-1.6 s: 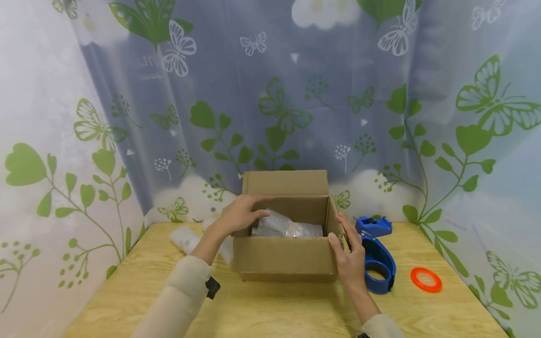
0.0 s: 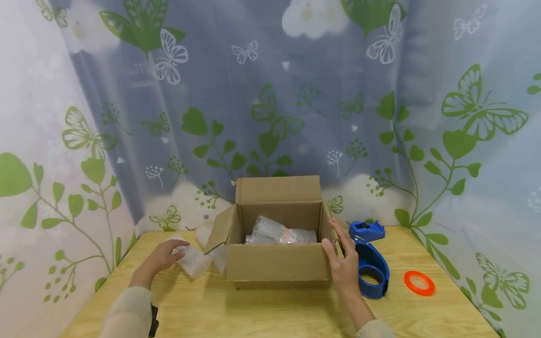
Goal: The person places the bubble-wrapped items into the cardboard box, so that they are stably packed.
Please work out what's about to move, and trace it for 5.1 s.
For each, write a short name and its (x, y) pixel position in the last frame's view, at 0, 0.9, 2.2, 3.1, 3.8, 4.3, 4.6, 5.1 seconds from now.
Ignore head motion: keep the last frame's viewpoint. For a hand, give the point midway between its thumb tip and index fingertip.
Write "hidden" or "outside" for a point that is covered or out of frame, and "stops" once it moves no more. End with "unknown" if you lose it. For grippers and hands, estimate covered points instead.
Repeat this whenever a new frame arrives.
white bubble-wrapped bottle: (189, 258) (185, 272) (169, 253) (194, 216) (251, 206) (282, 216) (288, 222) (288, 230)
left hand: (192, 244) (180, 270) (168, 254) (190, 219) (242, 210) (271, 215) (278, 221) (278, 225)

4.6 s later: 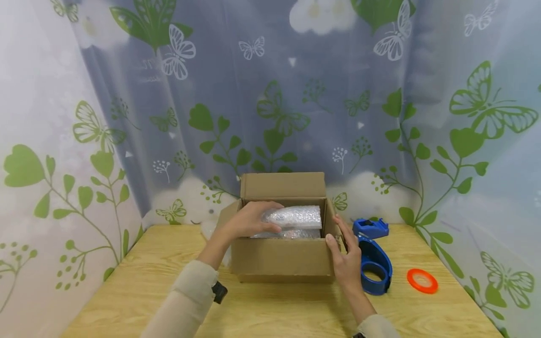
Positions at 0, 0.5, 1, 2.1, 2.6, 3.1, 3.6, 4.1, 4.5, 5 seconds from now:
white bubble-wrapped bottle: (292, 218) (293, 226) (285, 234) stops
white bubble-wrapped roll: (211, 231) (211, 231) (211, 231) hidden (216, 254) (209, 262) (202, 261) (180, 243) (173, 227) (191, 203)
left hand: (282, 216) (282, 221) (256, 201) unknown

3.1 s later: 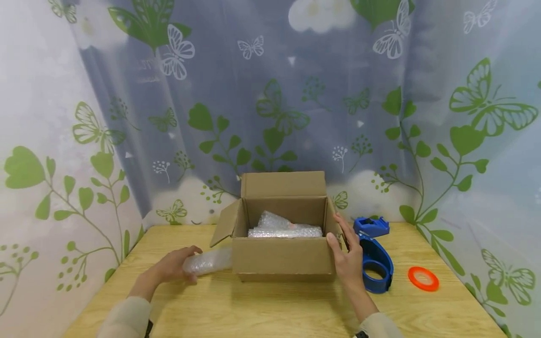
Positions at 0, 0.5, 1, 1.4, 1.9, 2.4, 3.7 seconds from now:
white bubble-wrapped roll: (210, 262) (203, 261) (181, 243) (173, 228) (191, 204) (232, 198) (297, 221)
left hand: (204, 263) (199, 261) (177, 245) (172, 229) (189, 208) (227, 200) (289, 211)

